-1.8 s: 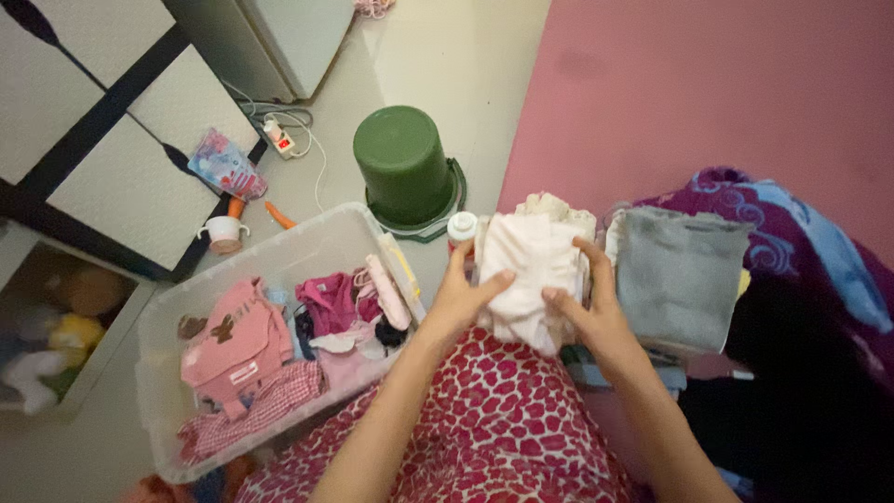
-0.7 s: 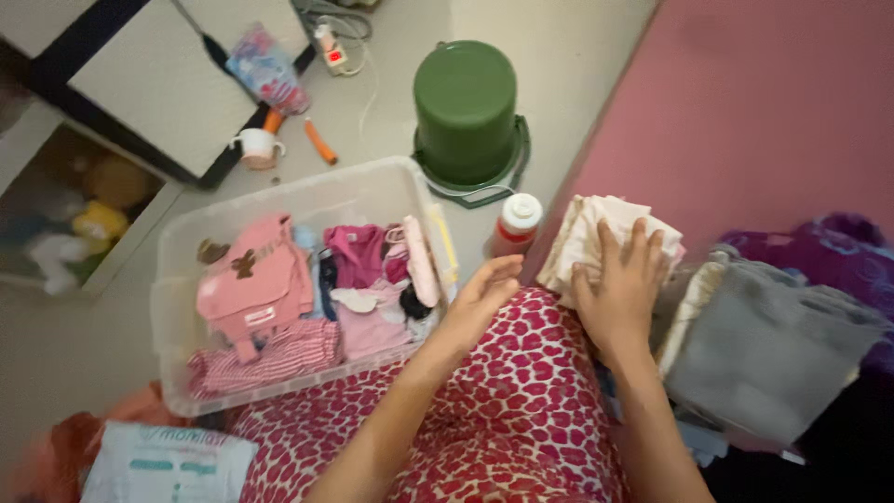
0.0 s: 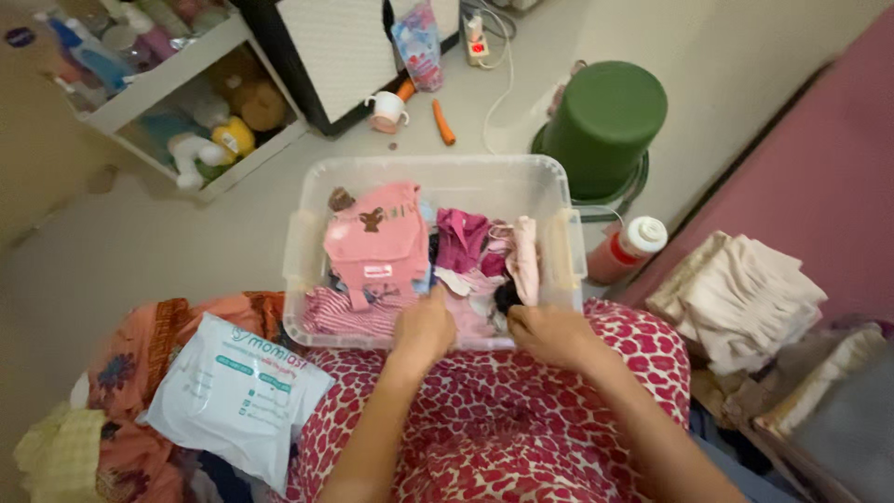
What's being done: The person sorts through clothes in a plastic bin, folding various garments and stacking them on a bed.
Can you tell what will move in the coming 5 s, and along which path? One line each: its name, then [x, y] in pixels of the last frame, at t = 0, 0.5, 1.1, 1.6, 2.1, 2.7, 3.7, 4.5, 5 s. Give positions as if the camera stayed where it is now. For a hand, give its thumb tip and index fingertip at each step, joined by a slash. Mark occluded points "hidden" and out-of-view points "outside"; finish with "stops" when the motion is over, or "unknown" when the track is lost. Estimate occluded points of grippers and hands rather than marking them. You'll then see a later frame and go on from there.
light pink shirt with white collar: [468, 300] [480, 292] [486, 300] [525, 264] [625, 348] [653, 455] outside stops
left hand: [440, 310]/[436, 297] [444, 289]/[439, 263] [444, 290]/[437, 264] [437, 282]/[432, 260] [563, 338]/[635, 360] [604, 401]/[642, 406] [893, 475]/outside [839, 467]/outside [746, 425]/[794, 391]
right hand: [511, 319]/[515, 321] [442, 309]/[434, 302] [452, 294]/[450, 284] [550, 259]/[541, 235] [647, 402]/[626, 364] outside/[704, 452] outside outside [876, 445]/outside

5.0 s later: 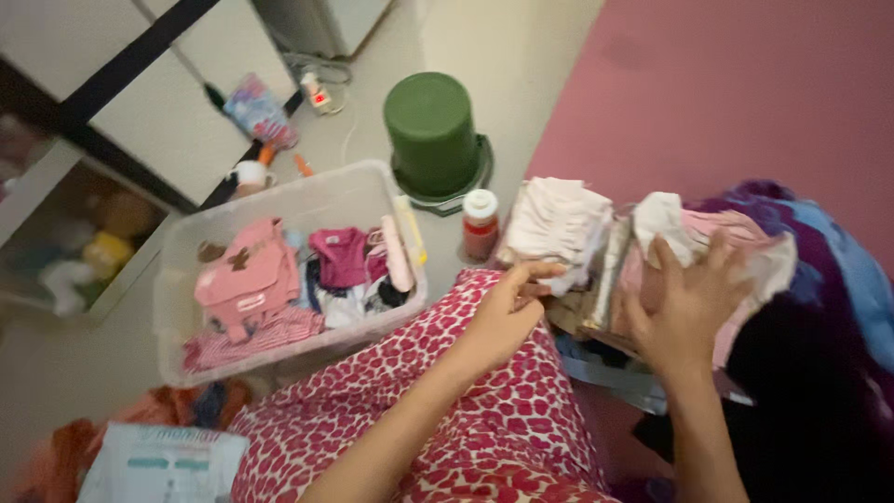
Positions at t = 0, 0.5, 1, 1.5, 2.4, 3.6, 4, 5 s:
hot pink folded shirt: [339, 256] [339, 256] [351, 250] [330, 227] [287, 263] [268, 261] [315, 283] [490, 484]
dark magenta headband: [390, 265] [390, 265] [390, 265] hidden hidden [353, 240] [430, 272] [534, 364]
light pink headband: [390, 242] [390, 242] [390, 242] hidden hidden [351, 200] [443, 209] [594, 286]
dusty rose bow headband: hidden hidden hidden hidden hidden [351, 173] [446, 172] [621, 268]
left hand: [534, 311]/[555, 271] [320, 277]/[323, 257] [328, 296]/[316, 278] [324, 288]/[316, 277] [295, 282]/[282, 277] [282, 286]/[264, 280] [324, 305]/[314, 285] [486, 402]/[453, 323]
right hand: [622, 288]/[656, 240] [404, 322]/[390, 309] [347, 295]/[339, 274] [339, 226]/[345, 219] [375, 238]/[369, 225] [356, 214]/[369, 196] [445, 234]/[440, 208] [598, 323]/[571, 300]

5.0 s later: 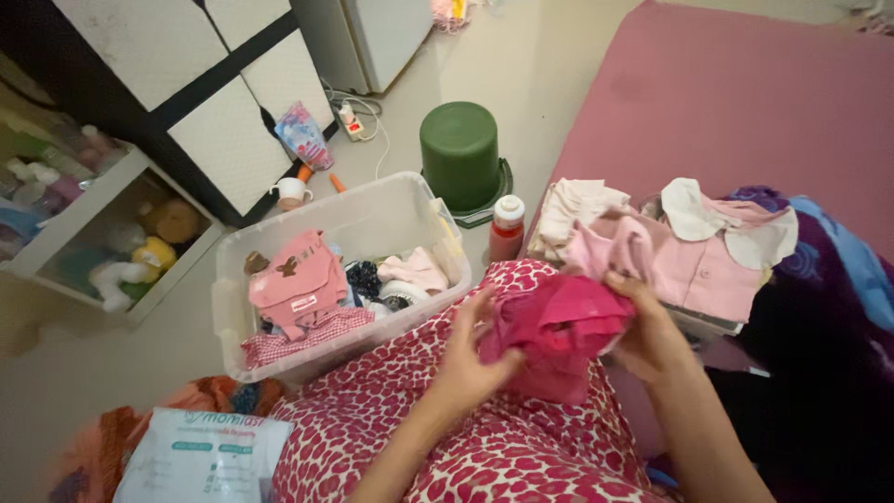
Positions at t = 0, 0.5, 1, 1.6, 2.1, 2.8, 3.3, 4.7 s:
dark magenta headband: [559, 319] [474, 354] [461, 352] [453, 349] [455, 357] [412, 330] [424, 315] hidden
light pink headband: [608, 251] [560, 318] [519, 327] [512, 355] [519, 293] [460, 351] [471, 345] [625, 373]
dusty rose bow headband: [631, 226] [576, 269] [548, 300] [523, 306] [523, 306] [523, 306] [532, 302] [653, 425]
left hand: [520, 350]/[486, 285] [477, 337]/[491, 334] [479, 348]/[481, 337] [461, 341]/[465, 332] [451, 337]/[476, 342] [456, 338]/[476, 335] [451, 323]/[470, 315] [594, 376]/[599, 341]
right hand: [614, 274]/[588, 265] [572, 310]/[577, 279] [532, 361]/[558, 304] [551, 398]/[523, 353] [530, 305]/[538, 290] [501, 387]/[492, 351] [534, 335]/[554, 321] [654, 430]/[628, 381]

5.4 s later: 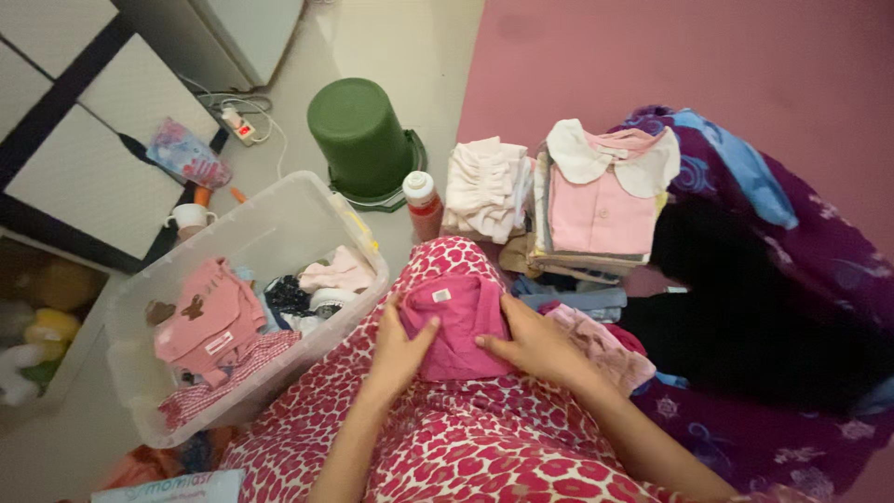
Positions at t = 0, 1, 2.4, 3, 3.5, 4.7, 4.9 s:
hot pink folded shirt: [455, 326] [636, 163] [611, 201] [610, 218] stops
white lace bonnet with pale pink cloth: [335, 279] [335, 279] [335, 279] [335, 279] [335, 279] [307, 263] [314, 255]
left hand: [434, 318]/[403, 289] [562, 203]/[555, 189] [530, 198]/[531, 200] [473, 246]/[479, 247] [357, 269]/[363, 260] [271, 309]/[259, 293] [276, 295]/[264, 281]
right hand: [476, 343]/[488, 303] [681, 179]/[675, 171] [612, 214]/[662, 165] [486, 247]/[487, 224] [398, 234]/[394, 221] [322, 253]/[306, 231] [334, 223]/[315, 201]

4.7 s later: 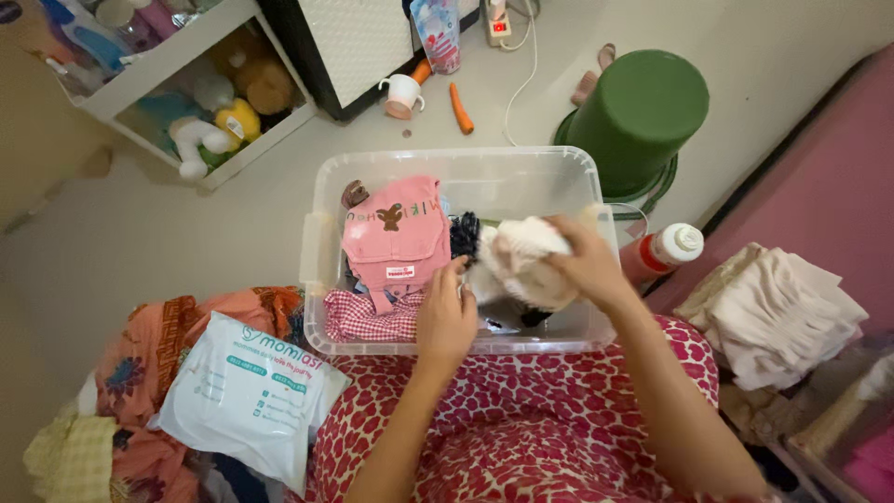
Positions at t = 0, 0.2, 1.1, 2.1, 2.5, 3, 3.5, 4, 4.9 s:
white lace bonnet with pale pink cloth: [528, 261] [581, 294] [724, 499] outside stops
bunch of cream and black headbands: hidden hidden [538, 287] [538, 287] [538, 287] [511, 274] [520, 283] [658, 360] outside
left hand: [466, 288]/[462, 260] [495, 292]/[479, 256] [686, 450]/[653, 384] [641, 415]/[640, 365] [475, 259]/[473, 236] [482, 268]/[480, 251] [476, 262]/[469, 240] [640, 341]/[620, 297] outside/[767, 478]
right hand: [547, 258]/[542, 219] [638, 279]/[624, 228] outside/[829, 487] outside/[769, 474] [628, 356]/[599, 311] [508, 297]/[502, 256] [509, 264]/[500, 255] [670, 345]/[633, 332] outside/[781, 485]

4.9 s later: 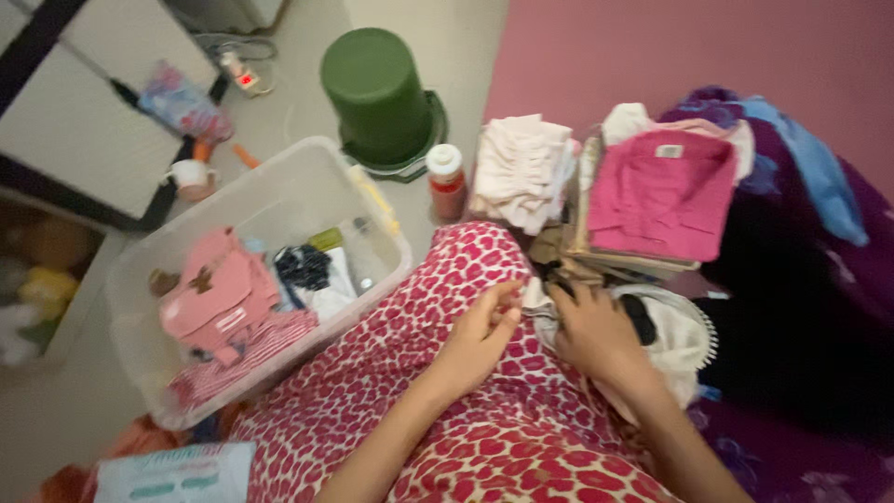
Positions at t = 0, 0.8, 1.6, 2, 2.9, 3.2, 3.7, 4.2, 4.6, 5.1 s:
clear plastic storage bin: [258, 279] [258, 279] [256, 250] [268, 245] [181, 238] [181, 230] [225, 230] [285, 208] [232, 277] [270, 271]
bunch of cream and black headbands: [587, 310] [589, 277] stops
small yellow-green bottle: [327, 240] [327, 240] [348, 238] [305, 239] [248, 241] [205, 343] [336, 257] [309, 317] [355, 268] [466, 256]
left hand: [516, 313]/[518, 283] [263, 288]/[263, 271] [262, 275]/[241, 251] [258, 271]/[241, 253] [272, 297]/[270, 276] [187, 372]/[193, 363] [181, 345]/[175, 331] [254, 288]/[245, 277] [323, 329]/[295, 317] [406, 324]/[368, 282]
right hand: [566, 324]/[552, 282] [334, 264]/[307, 249] [350, 252]/[342, 240] [300, 250]/[296, 228] [247, 258]/[235, 231] [214, 363]/[215, 338] [345, 264]/[332, 255] [313, 342]/[307, 317] [369, 279]/[353, 269] [450, 283]/[451, 253]

